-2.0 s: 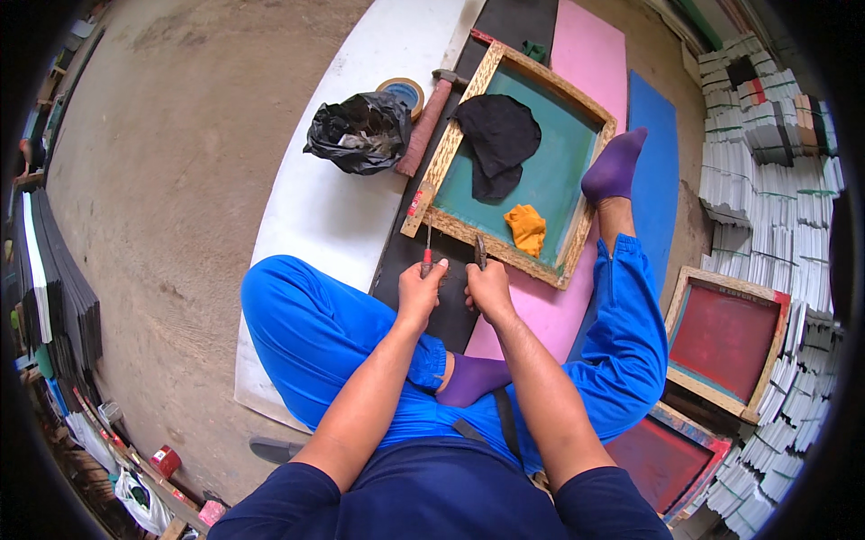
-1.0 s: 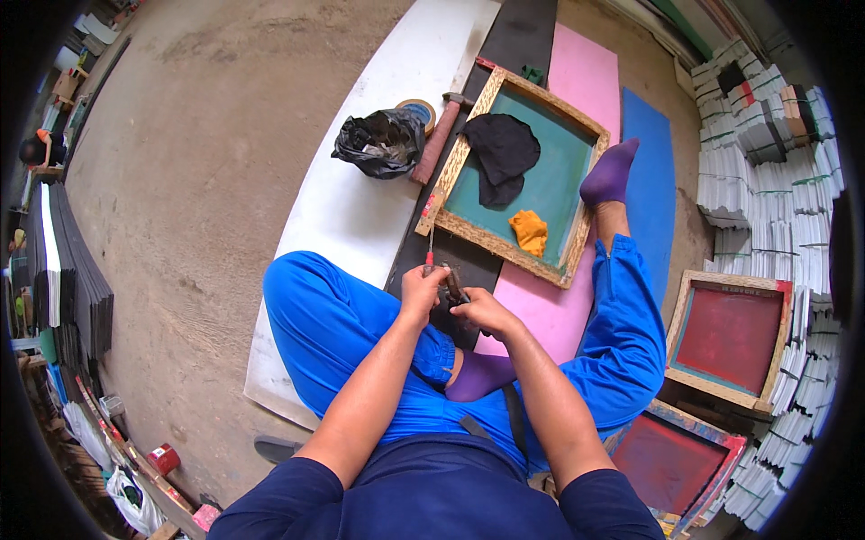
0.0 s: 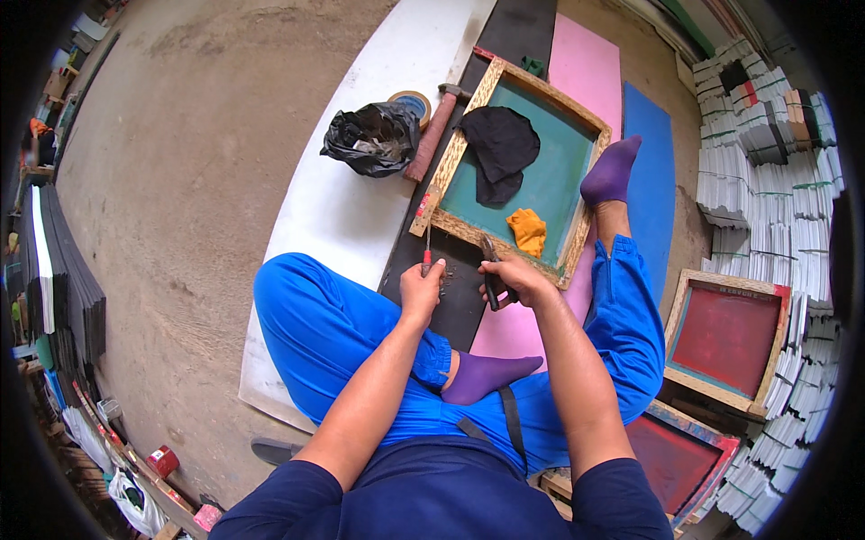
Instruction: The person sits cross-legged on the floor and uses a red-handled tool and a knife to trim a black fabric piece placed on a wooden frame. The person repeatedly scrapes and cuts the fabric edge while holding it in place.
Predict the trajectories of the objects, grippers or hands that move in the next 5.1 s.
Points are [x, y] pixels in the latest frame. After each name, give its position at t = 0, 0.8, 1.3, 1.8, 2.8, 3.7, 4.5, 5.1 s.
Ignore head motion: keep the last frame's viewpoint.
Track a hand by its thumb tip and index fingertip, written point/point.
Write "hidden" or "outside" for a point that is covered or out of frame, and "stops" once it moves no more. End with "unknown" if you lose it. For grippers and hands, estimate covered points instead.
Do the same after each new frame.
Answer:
red-handled screwdriver: [427, 254] [430, 254] [433, 253] [434, 253] [410, 255] [425, 252] stops
black-handled pliers: [492, 267] [507, 267] [499, 264] [485, 258] [452, 301] [453, 287] [489, 266] [484, 258]
right hand: [484, 262]/[483, 272] [498, 258]/[500, 273] [488, 259]/[495, 272] [480, 260]/[486, 273] [449, 305]/[443, 304] [452, 304]/[451, 301] [482, 264]/[487, 271] [476, 266]/[480, 281]

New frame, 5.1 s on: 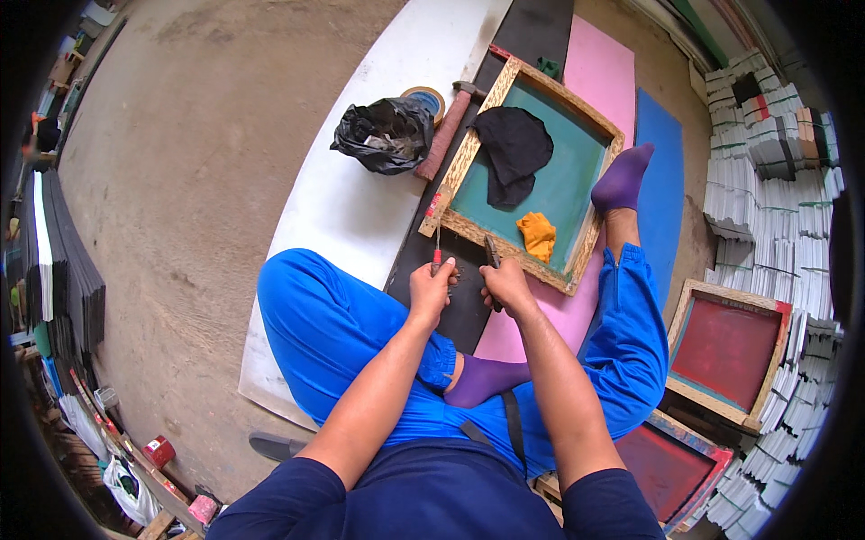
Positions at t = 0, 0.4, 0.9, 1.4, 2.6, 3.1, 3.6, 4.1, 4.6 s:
black-handled pliers: [492, 261] [488, 262] [462, 286] [459, 292] [497, 263] [492, 259] [490, 259] [462, 291] [460, 292]
right hand: [484, 268]/[487, 283] [485, 268]/[487, 277] [460, 302]/[465, 297] [455, 310]/[459, 315] [488, 264]/[496, 269] [487, 268]/[494, 277] [483, 268]/[490, 269] [454, 298]/[448, 299] [456, 309]/[455, 305]

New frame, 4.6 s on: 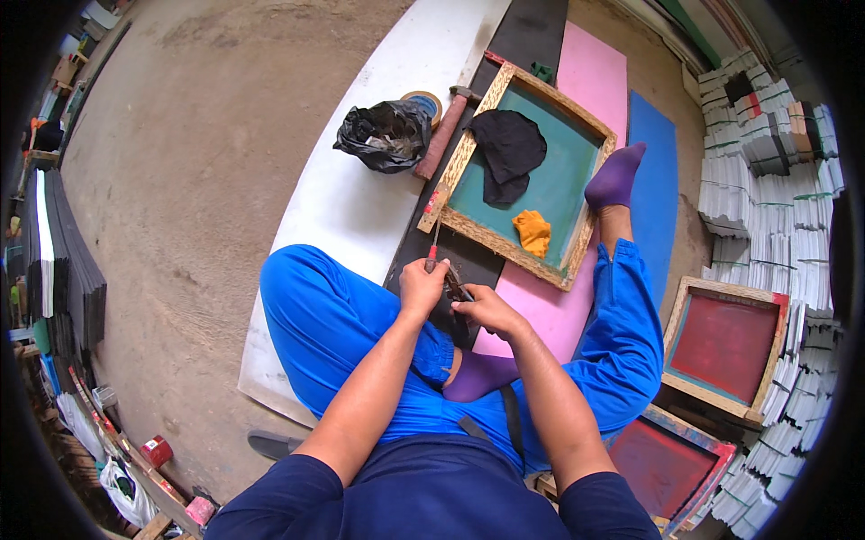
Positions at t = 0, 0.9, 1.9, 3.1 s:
black-handled pliers: [458, 289] [486, 266] [482, 255] [478, 271]
right hand: [454, 305]/[453, 302] [485, 255]/[471, 259] [473, 257]/[473, 268] [466, 282]/[470, 283]

